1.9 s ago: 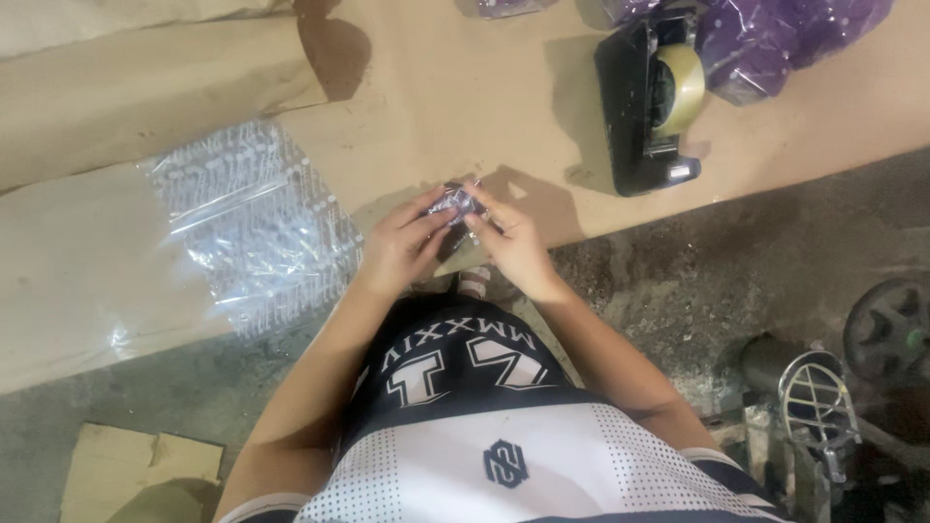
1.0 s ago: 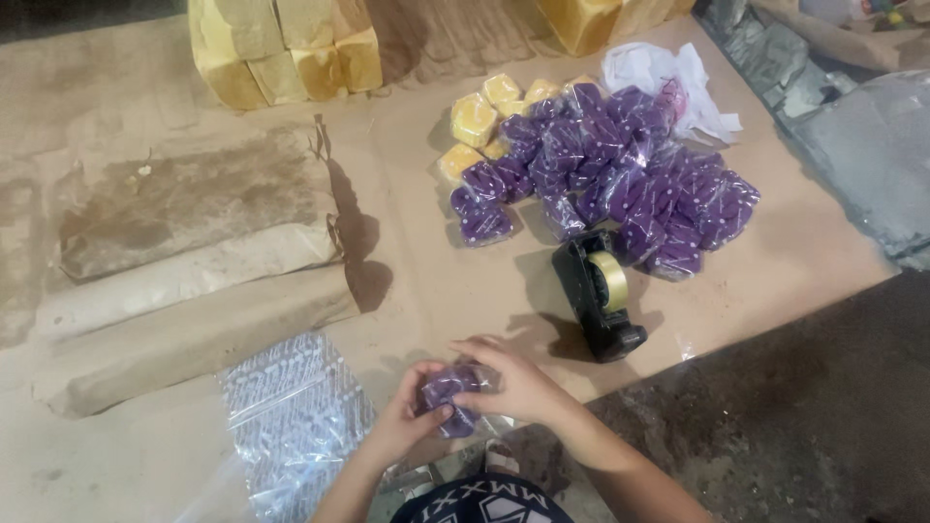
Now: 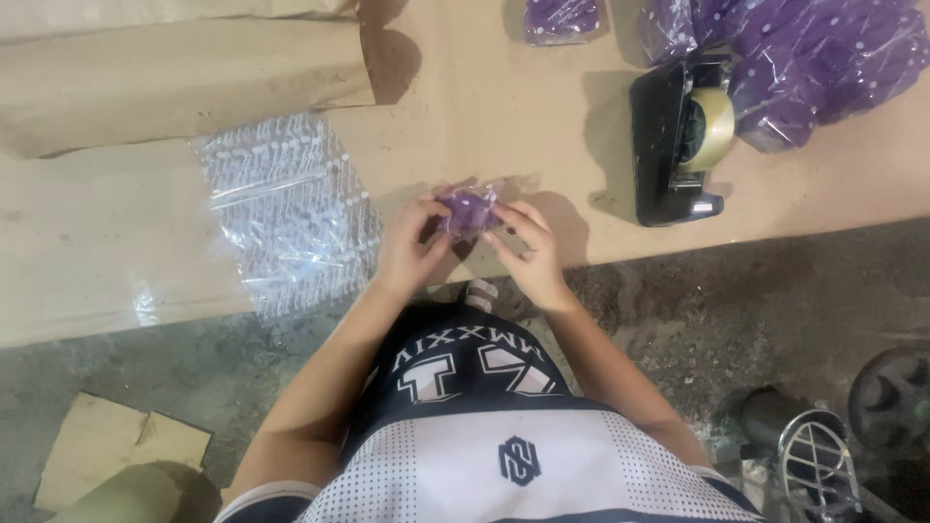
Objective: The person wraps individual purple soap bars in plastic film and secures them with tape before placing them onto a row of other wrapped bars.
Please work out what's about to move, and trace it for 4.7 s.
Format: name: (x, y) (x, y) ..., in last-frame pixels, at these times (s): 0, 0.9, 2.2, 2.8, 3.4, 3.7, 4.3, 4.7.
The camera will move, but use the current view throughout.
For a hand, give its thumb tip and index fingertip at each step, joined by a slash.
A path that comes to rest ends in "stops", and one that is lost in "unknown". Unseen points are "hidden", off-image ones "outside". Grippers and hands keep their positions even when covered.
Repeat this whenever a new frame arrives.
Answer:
purple soap bar in clear film: (466, 212) (470, 232) (471, 217) (466, 224) (467, 212) (470, 206) (479, 205) (499, 220)
left hand: (453, 233)/(445, 216) (452, 248)/(436, 225) (468, 244)/(475, 216) (458, 217)/(467, 207) (448, 234)/(461, 220) (458, 229)/(469, 215) (467, 228)/(472, 215) (483, 237)/(492, 200)
right hand: (492, 241)/(495, 212) (501, 228)/(504, 221) (493, 241)/(489, 216) (482, 238)/(477, 219) (688, 176)/(697, 169) (691, 219)/(682, 211) (490, 217)/(494, 188) (498, 222)/(525, 182)

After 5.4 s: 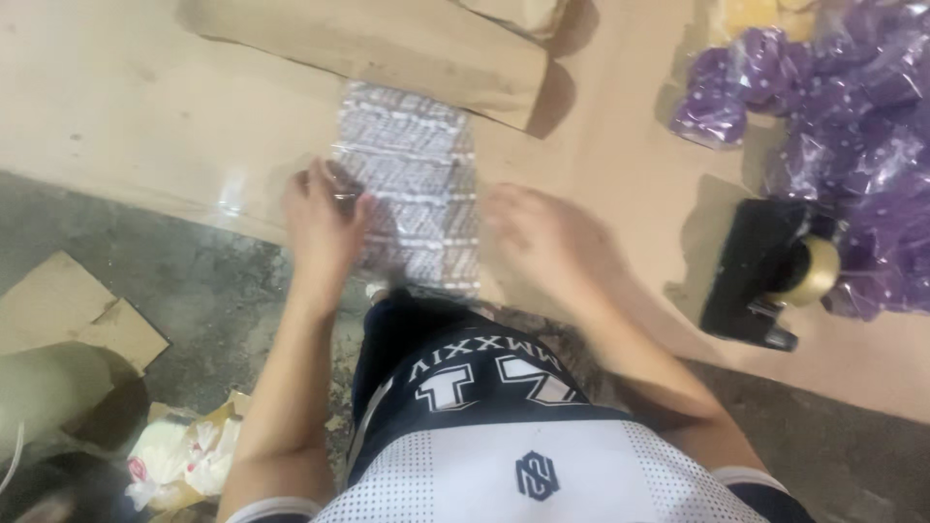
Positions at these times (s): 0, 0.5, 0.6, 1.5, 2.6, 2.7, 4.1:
stack of printed plastic film sheets: (410, 186) (362, 184) (344, 186) (503, 192) (533, 147) stops
brown wrapping paper: (371, 51) (371, 51) (371, 51) (293, 25) (343, 83) (361, 83) outside
left hand: (364, 202)/(313, 162) (375, 179)/(353, 140) (368, 182)/(343, 120) (325, 66)/(324, 8) outside (235, 22)/outside (62, 83)/(18, 47)
right hand: (511, 235)/(502, 213) (397, 218)/(400, 166) (380, 223)/(394, 180) (549, 170)/(594, 140) (448, 24)/(462, 11) (431, 102)/(439, 62) (287, 216)/(286, 171)

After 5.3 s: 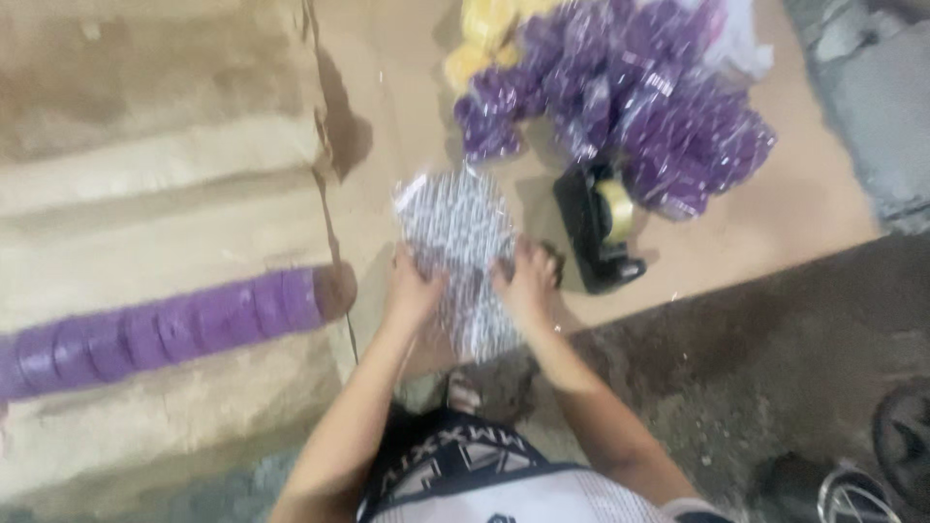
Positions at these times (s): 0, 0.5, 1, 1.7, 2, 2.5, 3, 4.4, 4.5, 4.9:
stack of printed plastic film sheets: (462, 259) (458, 267) (443, 284) (414, 278) (417, 270) (438, 262) stops
purple spiral soap bar: (301, 298) (301, 298) (301, 298) (301, 298) (301, 298) (301, 298) (352, 303) (532, 262) stops
single printed clear film sheet: hidden hidden hidden (448, 264) (477, 257) (534, 275) (535, 270) (535, 262) stops
left hand: (444, 267)/(398, 234) (444, 263)/(426, 238) (413, 281)/(405, 234) (374, 272)/(370, 245) (374, 261)/(371, 240) (514, 382)/(528, 347) (533, 365)/(549, 331) (508, 346)/(523, 326) (512, 345)/(530, 325) (518, 345)/(534, 329)
right hand: (491, 264)/(523, 235) (472, 278)/(502, 246) (500, 282)/(502, 271) (469, 275)/(461, 249) (463, 305)/(463, 262) (515, 279)/(525, 241) (373, 363)/(346, 280) (551, 347)/(549, 319) (544, 309)/(554, 267) (521, 296)/(545, 237)

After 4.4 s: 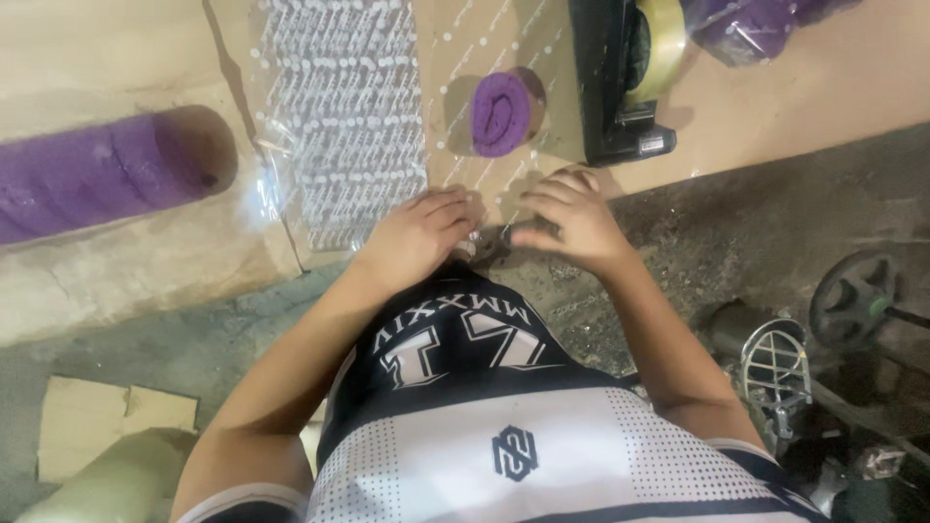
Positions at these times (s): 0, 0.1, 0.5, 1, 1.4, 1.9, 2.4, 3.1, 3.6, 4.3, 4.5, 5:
purple spiral soap bar: (500, 113) (500, 113) (494, 112) (487, 139) (493, 128) (502, 131) (495, 139) (477, 153) (474, 158) (501, 157) (501, 173) (458, 166)
single printed clear film sheet: (501, 116) (496, 114) (498, 109) (490, 98) (489, 93) (493, 107) (493, 133) (480, 150) (475, 154) (502, 149) (496, 164) (458, 166)
left hand: (454, 238)/(477, 211) (460, 236)/(486, 210) (471, 232)/(495, 211) (474, 167)/(470, 165) (474, 195)/(473, 182) (487, 202)/(510, 153) (474, 178)/(490, 148) (473, 189)/(464, 166) (451, 193)/(457, 144) (474, 166)/(463, 148) (474, 186)/(462, 173) (459, 194)/(445, 128)
right hand: (516, 235)/(518, 197) (511, 185)/(529, 125) (482, 164)/(520, 74) (540, 159)/(545, 157) (531, 129)/(540, 104) (501, 79)/(506, 47) (509, 154)/(503, 144) (646, 128)/(638, 134) (488, 187)/(479, 183) (492, 174)/(560, 122) (498, 184)/(566, 95) (475, 196)/(437, 147)

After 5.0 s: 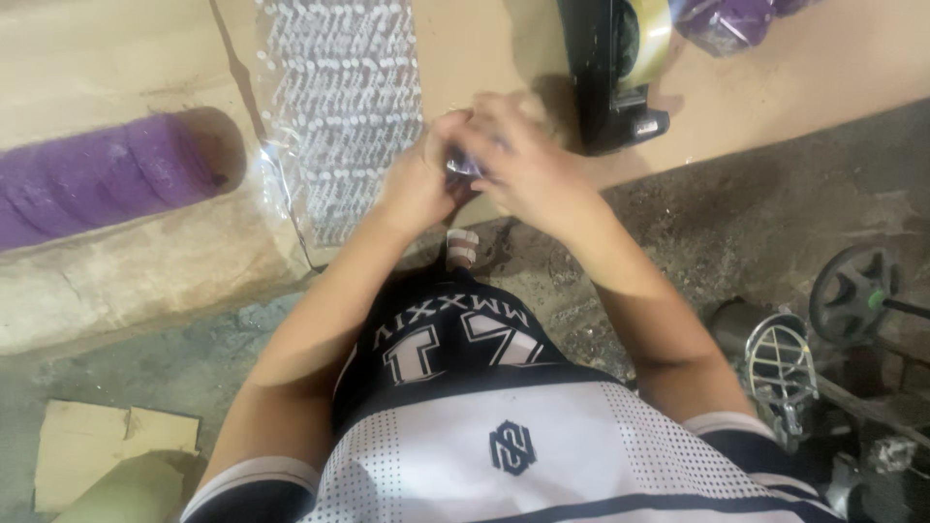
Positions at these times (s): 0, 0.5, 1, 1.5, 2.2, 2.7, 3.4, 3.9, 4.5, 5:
left hand: (470, 183)/(457, 118) (456, 180)/(456, 161) (453, 152)/(451, 106) (465, 187)/(477, 168) (457, 183)/(469, 176) (457, 183)/(484, 149) (464, 178)/(462, 143) (452, 182)/(430, 141) (467, 176)/(470, 161) (470, 199)/(472, 169)
right hand: (486, 185)/(449, 137) (493, 182)/(489, 151) (475, 150)/(478, 140) (633, 93)/(622, 100) (483, 175)/(473, 154) (478, 181)/(504, 120) (463, 180)/(453, 140) (512, 176)/(524, 133) (490, 161)/(503, 121) (478, 147)/(472, 133)

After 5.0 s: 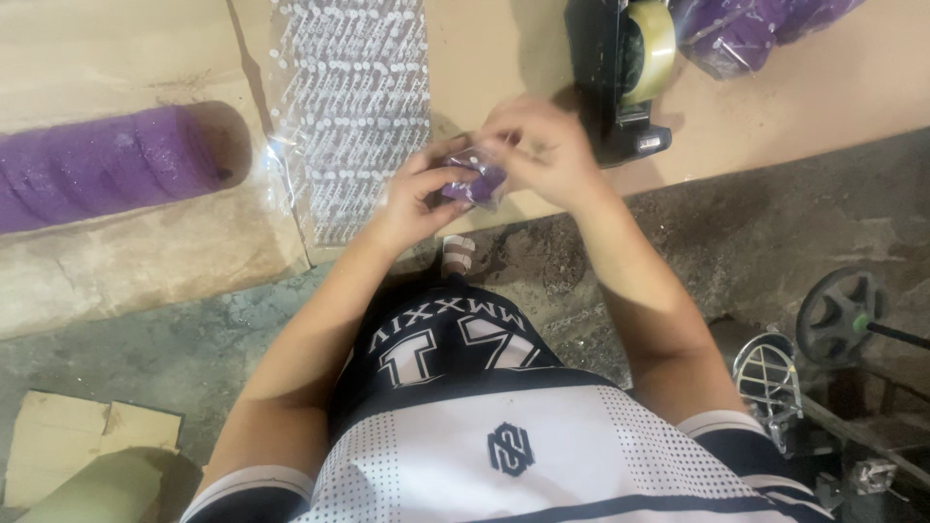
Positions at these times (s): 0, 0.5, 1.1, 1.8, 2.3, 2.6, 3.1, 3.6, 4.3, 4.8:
purple spiral soap bar: (474, 177) (494, 164) (475, 174) (486, 199) (495, 180) (493, 162) (491, 165) (484, 177) hidden hidden
single printed clear film sheet: (475, 173) (501, 159) (475, 167) (486, 199) (495, 180) (493, 162) (491, 165) (484, 177) hidden hidden
left hand: (470, 206)/(474, 177) (470, 197)/(474, 168) (469, 180)/(477, 164) (462, 217)/(475, 191) (479, 205)/(487, 192) (474, 192)/(481, 183) (474, 187)/(482, 170) (455, 198)/(464, 151) (390, 198)/(383, 154) (411, 203)/(382, 152)
right hand: (481, 156)/(476, 143) (556, 157)/(556, 136) (486, 179)/(490, 168) (518, 202)/(522, 188) (644, 145)/(635, 120) (612, 179)/(613, 181) (495, 181)/(506, 146) (473, 195)/(484, 145) (409, 187)/(423, 170) (437, 166)/(428, 156)

